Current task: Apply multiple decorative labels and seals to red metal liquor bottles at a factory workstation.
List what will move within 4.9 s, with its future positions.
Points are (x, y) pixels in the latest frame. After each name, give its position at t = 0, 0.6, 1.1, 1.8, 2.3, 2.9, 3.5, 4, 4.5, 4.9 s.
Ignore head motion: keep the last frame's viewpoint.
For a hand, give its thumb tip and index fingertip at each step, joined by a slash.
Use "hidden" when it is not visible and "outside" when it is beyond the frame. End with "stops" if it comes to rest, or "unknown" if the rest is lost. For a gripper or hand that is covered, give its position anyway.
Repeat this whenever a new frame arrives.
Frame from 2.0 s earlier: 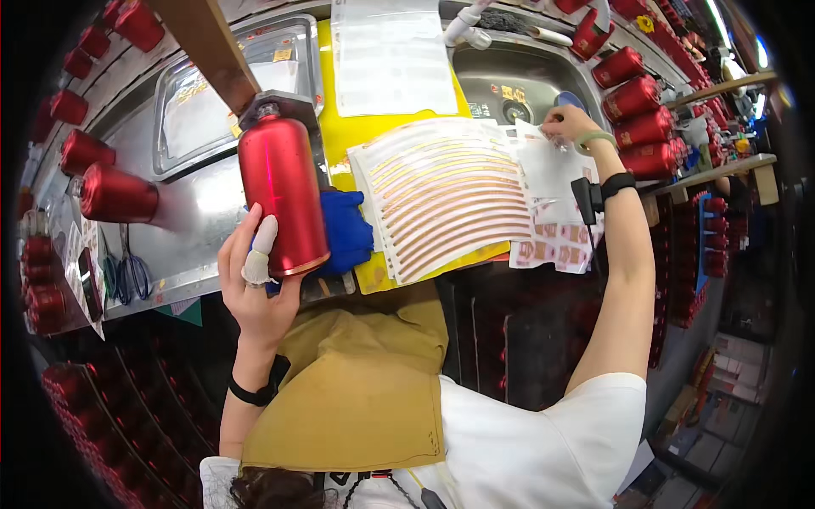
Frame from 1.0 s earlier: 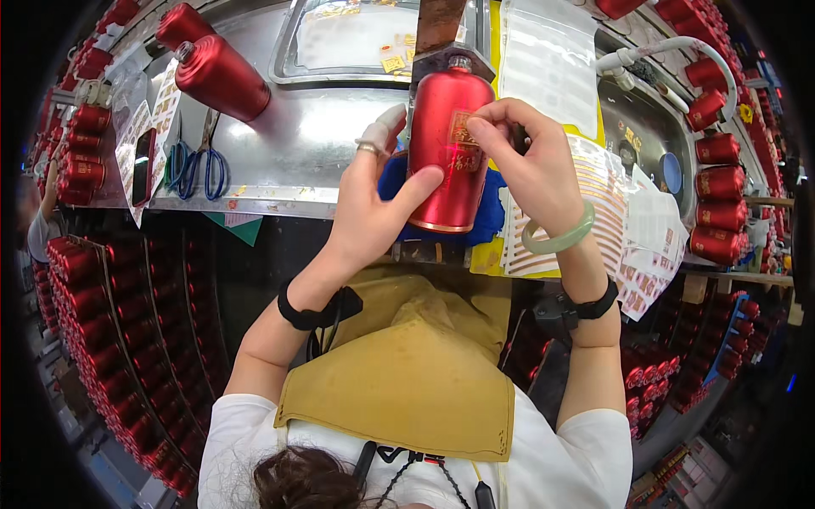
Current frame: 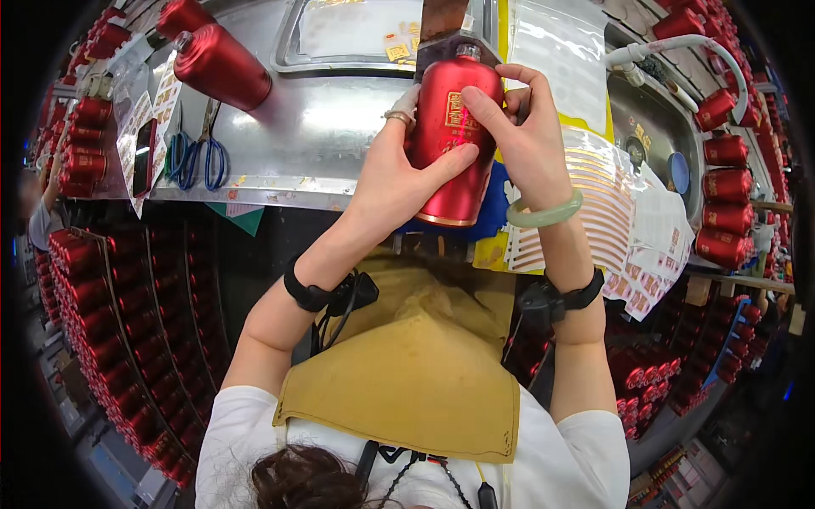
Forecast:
red metal bottle: (457, 140) (454, 139) (456, 139) (456, 138) (458, 138) (458, 134) (458, 134) (463, 155) (595, 320) (581, 406)
square gold seal decal: (460, 122) (464, 117) (465, 118) (465, 118) (465, 118) (468, 120) (468, 120) (474, 194) hidden hidden
dark green scraper card: (513, 112) (528, 144) (527, 120) (526, 140) (533, 91) (456, 199) (500, 102) (529, 35) (619, 325) hidden
left hand: (473, 150)/(441, 96) (475, 181)/(434, 96) (466, 148)/(434, 90) (440, 117)/(437, 96) (468, 148)/(431, 90) (398, 109)/(383, 87) (344, 98)/(374, 90) (438, 118)/(434, 102) (517, 328)/(608, 191) (431, 85)/(415, 18)
right hand: (463, 94)/(496, 75) (485, 96)/(498, 77) (468, 106)/(498, 76) (477, 100)/(497, 76) (534, 83)/(534, 53) (489, 218)/(461, 202) (472, 199)/(448, 195) (478, 39)/(519, 31) (614, 309)/(619, 302) (589, 421)/(586, 421)

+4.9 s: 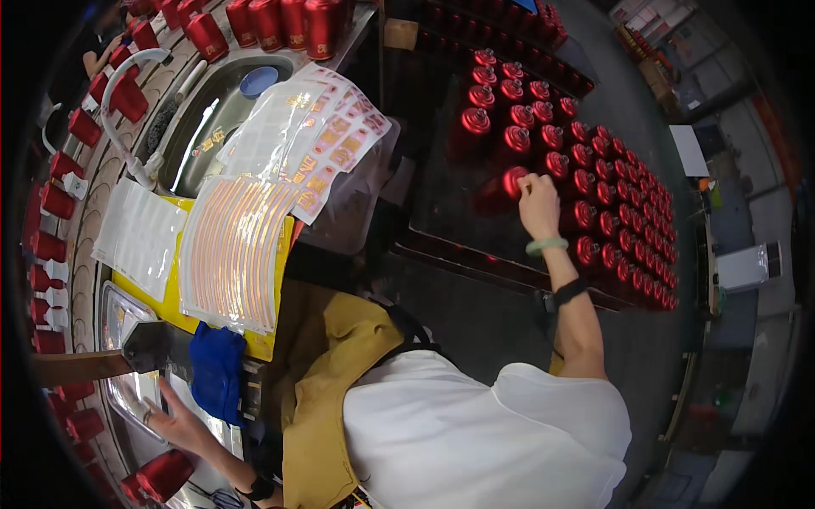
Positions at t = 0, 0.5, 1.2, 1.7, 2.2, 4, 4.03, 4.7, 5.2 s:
red metal bottle: (502, 191) (543, 188) hidden hidden hidden hidden hidden hidden hidden
red metal bottle: (166, 473) (165, 474) (182, 412) (192, 364) (187, 374) stops
dark green scraper card: hidden hidden (214, 256) (191, 331) hidden (151, 338) (151, 337) stops
left hand: (157, 380)/(125, 382) (155, 454)/(168, 490) (163, 429)/(157, 412) (159, 362)/(172, 355) (187, 374)/(159, 376) stops
right hand: (521, 181)/(523, 183) (553, 183)/(557, 186) (208, 283)/(191, 268) (183, 359)/(162, 324) (202, 142)/(203, 137) (160, 371)/(157, 361) (159, 368)/(156, 358) (154, 357)/(155, 348) (154, 358)/(155, 350)

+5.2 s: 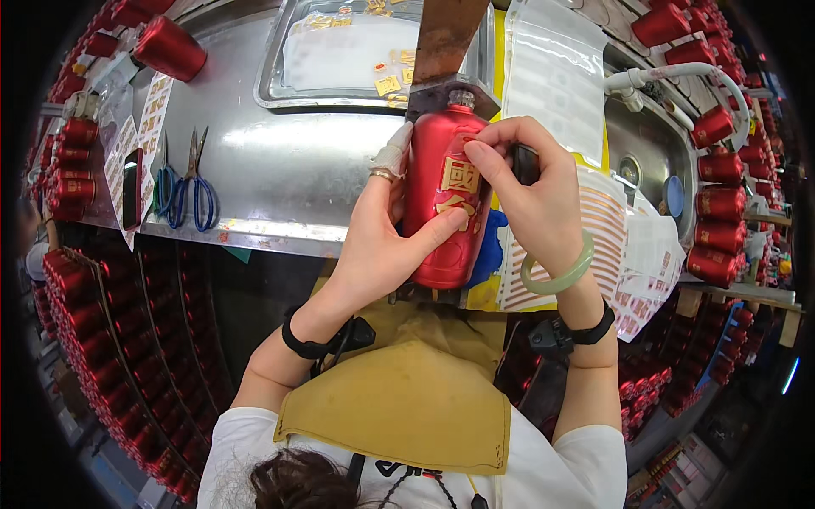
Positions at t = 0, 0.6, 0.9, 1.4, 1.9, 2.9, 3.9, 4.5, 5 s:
dark green scraper card: (523, 164) (541, 159) (523, 184) (522, 158) (526, 167) (524, 165) (524, 162) (472, 95) (535, 160)
left hand: (463, 214)/(415, 130) (462, 211)/(414, 129) (447, 168)/(418, 112) (448, 174)/(418, 116) (458, 147)/(430, 105) (459, 134)/(442, 108) (460, 131)/(444, 105) (414, 111)/(437, 106) (460, 175)/(418, 112)
right hand: (473, 151)/(480, 149) (506, 125)/(505, 112) (466, 171)/(490, 128) (476, 120)/(475, 126) (481, 134)/(482, 127) (471, 146)/(479, 128) (472, 147)/(479, 128) (498, 98)/(479, 79) (482, 161)/(495, 117)

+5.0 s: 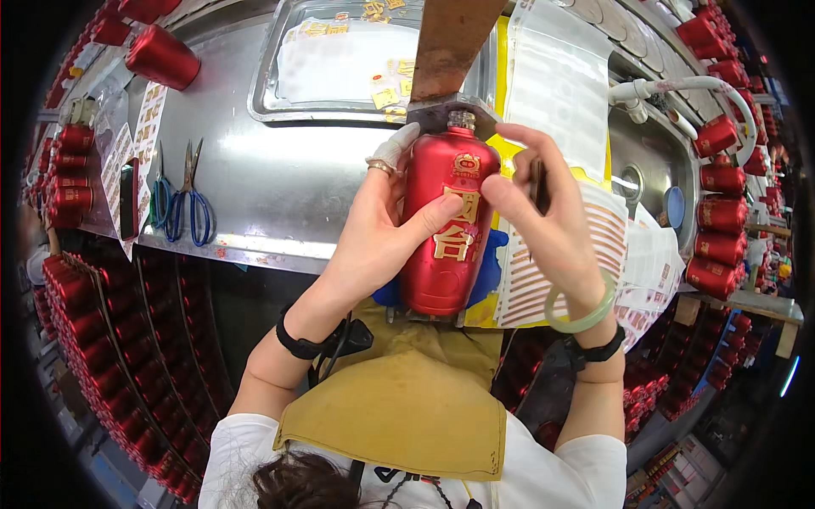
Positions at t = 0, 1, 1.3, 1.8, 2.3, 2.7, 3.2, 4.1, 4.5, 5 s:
dark green scraper card: (537, 185) (521, 195) (521, 194) (462, 164) (441, 253) (519, 197) (588, 189) (527, 153) hidden hidden
translucent white cover sheet: (558, 89) (558, 89) (558, 89) (558, 89) (558, 89) (558, 89) (558, 89) (566, 84) (577, 56) (663, 142)
left hand: (459, 200)/(417, 129) (449, 229)/(419, 151) (454, 230)/(419, 152) (429, 216)/(404, 157) (390, 191)/(413, 165) (445, 228)/(414, 155) (455, 313)/(475, 236) (407, 293)/(429, 183) (384, 271)/(406, 163) (453, 317)/(467, 226)
right hand: (483, 186)/(498, 137) (460, 193)/(483, 143) (460, 192)/(484, 142) (509, 180)/(500, 142) (477, 276)/(458, 273) (518, 198)/(537, 168) (556, 172)/(574, 175) (531, 148)/(533, 149) (602, 73)/(617, 68) (695, 179)/(701, 169)

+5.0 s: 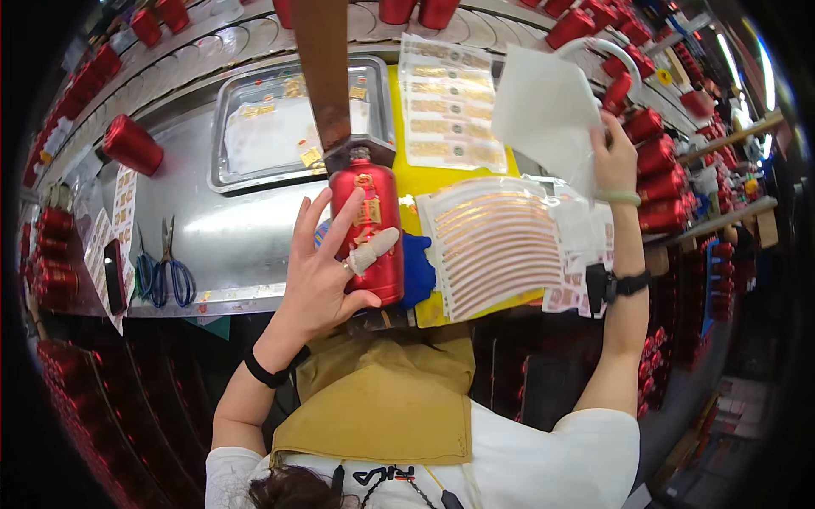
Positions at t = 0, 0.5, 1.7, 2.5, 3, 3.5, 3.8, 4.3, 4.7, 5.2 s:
dark green scraper card: hidden hidden hidden (517, 222) (458, 265) (445, 256) stops
translucent white cover sheet: (548, 115) (631, 316) hidden hidden hidden hidden hidden hidden hidden hidden
gold band decal with green seal: (455, 151) (455, 151) (456, 150) (380, 278) (370, 288) (373, 272) (374, 270) stops
left hand: (386, 302)/(383, 233) (366, 306)/(373, 225) (304, 263)/(325, 193) (404, 236)/(420, 207) (337, 276)/(339, 257) (340, 265)/(333, 238) stops
right hand: (593, 132)/(597, 122) (628, 318)/(630, 315) (492, 137)/(510, 137) (464, 218)/(485, 212) (416, 271)/(420, 269) (405, 257)/(407, 260) stops

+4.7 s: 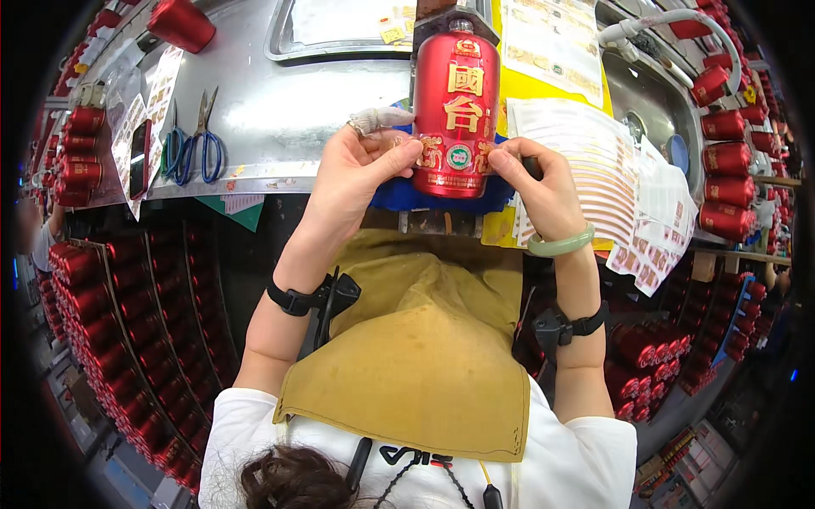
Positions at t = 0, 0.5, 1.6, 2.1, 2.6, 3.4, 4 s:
large gold two-character decal: (465, 90) (465, 90) (465, 90) (465, 90) (447, 86) (419, 93) (426, 93)
dark green scraper card: (531, 168) (532, 168) (547, 157) (524, 175) (526, 165) (527, 147) (508, 187)
gold band decal with green seal: (458, 157) (459, 157) (458, 159) (462, 158) (444, 154) stops
left hand: (415, 146)/(411, 118) (417, 146)/(410, 119) (417, 147)/(407, 120) (404, 176)/(380, 117) (450, 196)/(421, 120) (426, 184)/(405, 109) (472, 156)/(427, 77)
right hand: (492, 154)/(486, 161) (490, 154)/(486, 162) (544, 138)/(541, 118) (469, 187)/(510, 116) (453, 193)/(501, 108) (532, 140)/(536, 125) (516, 168)/(513, 153)

